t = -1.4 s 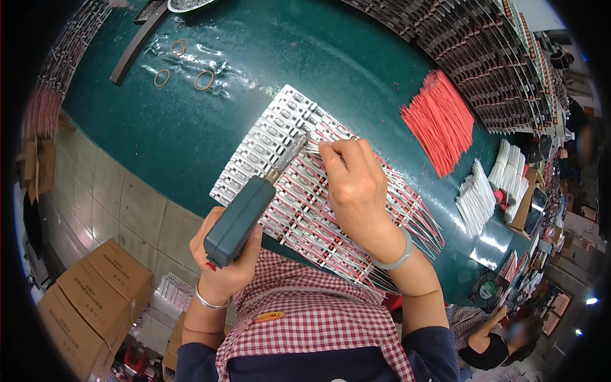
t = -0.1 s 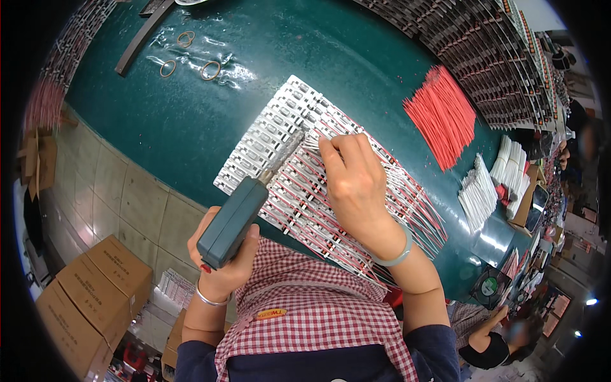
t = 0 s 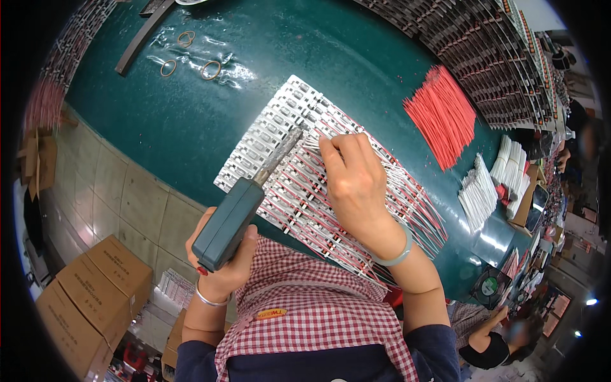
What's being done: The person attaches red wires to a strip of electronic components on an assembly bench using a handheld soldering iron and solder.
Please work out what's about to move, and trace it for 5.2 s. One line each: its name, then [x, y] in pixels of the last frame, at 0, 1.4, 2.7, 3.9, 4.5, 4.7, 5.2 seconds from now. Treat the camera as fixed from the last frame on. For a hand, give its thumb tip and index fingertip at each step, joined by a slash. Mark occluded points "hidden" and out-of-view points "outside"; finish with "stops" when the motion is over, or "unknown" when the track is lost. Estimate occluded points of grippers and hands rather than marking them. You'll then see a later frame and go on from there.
dark green soldering gun: [236, 213] [234, 215] [232, 223] [228, 228] [226, 232] [229, 230] [236, 228]
small bunch of white wires: [314, 142] [315, 147] [306, 149] [303, 154] [300, 168] [299, 164] [298, 164]
left hand: [252, 231]/[243, 218] [251, 232]/[240, 217] [246, 238]/[238, 226] [243, 242]/[233, 229] [241, 247]/[231, 233] [241, 247]/[231, 234] [243, 244]/[236, 234]
right hand: [329, 161]/[328, 141] [330, 167]/[328, 144] [321, 169]/[318, 149] [318, 174]/[315, 157] [319, 184]/[312, 165] [320, 182]/[310, 165] [314, 184]/[310, 164]

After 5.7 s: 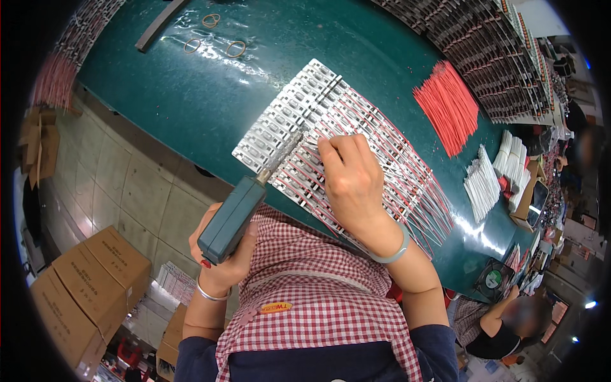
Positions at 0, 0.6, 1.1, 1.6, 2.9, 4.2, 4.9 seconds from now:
dark green soldering gun: [238, 210] [240, 213] [244, 211] [230, 219] [229, 223] [220, 229] [231, 231]
small bunch of white wires: [313, 141] [307, 146] [306, 146] [306, 151] [305, 154] [299, 163] [295, 168]
left hand: [251, 227]/[243, 212] [249, 229]/[240, 215] [250, 228]/[240, 219] [245, 234]/[236, 221] [244, 238]/[235, 225] [236, 246]/[225, 229] [240, 246]/[232, 235]
right hand: [328, 162]/[326, 142] [322, 168]/[319, 147] [320, 166]/[317, 149] [321, 170]/[319, 149] [320, 173]/[317, 155] [313, 180]/[310, 163] [307, 183]/[306, 168]

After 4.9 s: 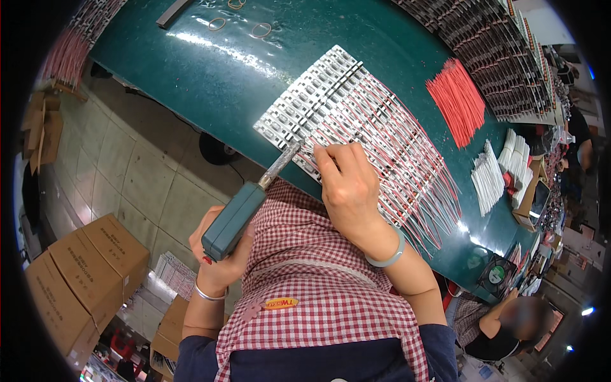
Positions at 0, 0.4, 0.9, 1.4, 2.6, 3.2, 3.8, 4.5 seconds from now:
dark green soldering gun: [240, 212] [231, 217] [231, 218] [237, 218] [228, 226] [223, 228] [227, 220] [216, 223]
small bunch of white wires: [310, 149] [310, 149] [304, 154] [302, 155] [299, 159] [298, 159] hidden hidden
left hand: [248, 228]/[241, 217] [246, 231]/[237, 219] [242, 235]/[234, 221] [244, 232]/[235, 222] [237, 241]/[229, 228] [236, 243]/[230, 233] [239, 236]/[230, 223] [231, 235]/[228, 230]
right hand: [321, 165]/[321, 149] [324, 167]/[321, 149] [320, 175]/[314, 153] [316, 170]/[313, 154] [314, 181]/[311, 160] [312, 179]/[309, 160] [316, 172]/[306, 157] [307, 173]/[309, 160]

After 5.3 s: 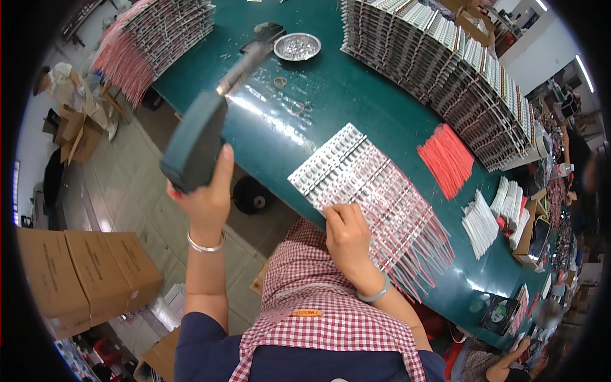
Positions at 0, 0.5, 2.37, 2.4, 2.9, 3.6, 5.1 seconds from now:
dark green soldering gun: [203, 126] [258, 81] [164, 262] [165, 262] [164, 254] [161, 233] [231, 164]
white component panel with red and white wires: [363, 196] [363, 196] outside outside [137, 13] [157, 14] [157, 14]
left hand: [225, 148]/[214, 134] [271, 103]/[264, 97] [179, 266]/[172, 265] [180, 264]/[173, 263] [180, 256]/[183, 264] [179, 232]/[175, 233] [247, 176]/[242, 163]
right hand: [331, 218]/[328, 209] [444, 165]/[443, 161] outside outside [148, 3]/[149, 2] [198, 12]/[190, 11] [336, 230]/[351, 198]

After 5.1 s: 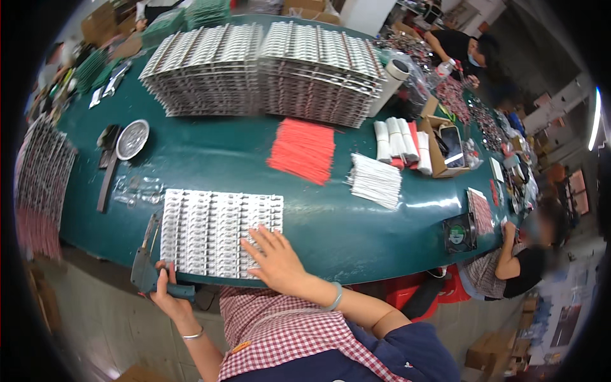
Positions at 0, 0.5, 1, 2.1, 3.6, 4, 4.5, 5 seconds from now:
dark green soldering gun: [145, 267] [134, 245] [128, 240] [145, 270] [252, 258] [254, 256] [212, 255] [246, 277]
small bunch of red wires: hidden hidden [305, 148] [318, 150] [311, 213] stops
left hand: [161, 270]/[153, 260] [149, 251]/[143, 241] [144, 247]/[138, 240] [168, 269]/[151, 258] [261, 268]/[255, 259] [263, 268]/[257, 260] [231, 278]/[218, 257] [264, 289]/[253, 277]
right hand: [250, 270]/[242, 239] [262, 252]/[259, 227] [292, 156]/[296, 149] [308, 165]/[308, 162] [295, 217]/[289, 207] stops

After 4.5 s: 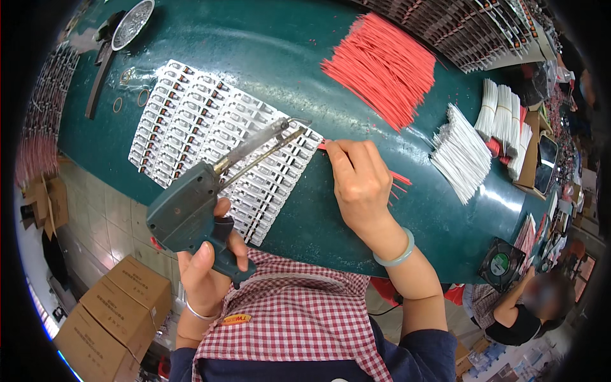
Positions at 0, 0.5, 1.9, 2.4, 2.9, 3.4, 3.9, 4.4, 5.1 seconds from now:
dark green soldering gun: [194, 198] [242, 226] [247, 233] [255, 232] [241, 240] [251, 238] [244, 245] [243, 245] [249, 246]
small bunch of red wires: [363, 162] [359, 169] [355, 177] [355, 177] [353, 178] [352, 182] [351, 183] [346, 192] [345, 193]
left hand: [212, 243]/[206, 197] [262, 248]/[252, 228] [262, 253]/[255, 244] [262, 251]/[258, 241] [257, 256]/[250, 244] [260, 257]/[254, 246] [257, 259]/[251, 247] [255, 261]/[248, 247] [258, 262]/[253, 252]
right hand: [334, 161]/[334, 143] [334, 163]/[329, 151] [327, 178]/[325, 160] [326, 177]/[324, 159] [325, 181]/[323, 163] [322, 181]/[320, 167] [322, 182]/[319, 166] [322, 185]/[316, 174] [317, 189]/[315, 174]

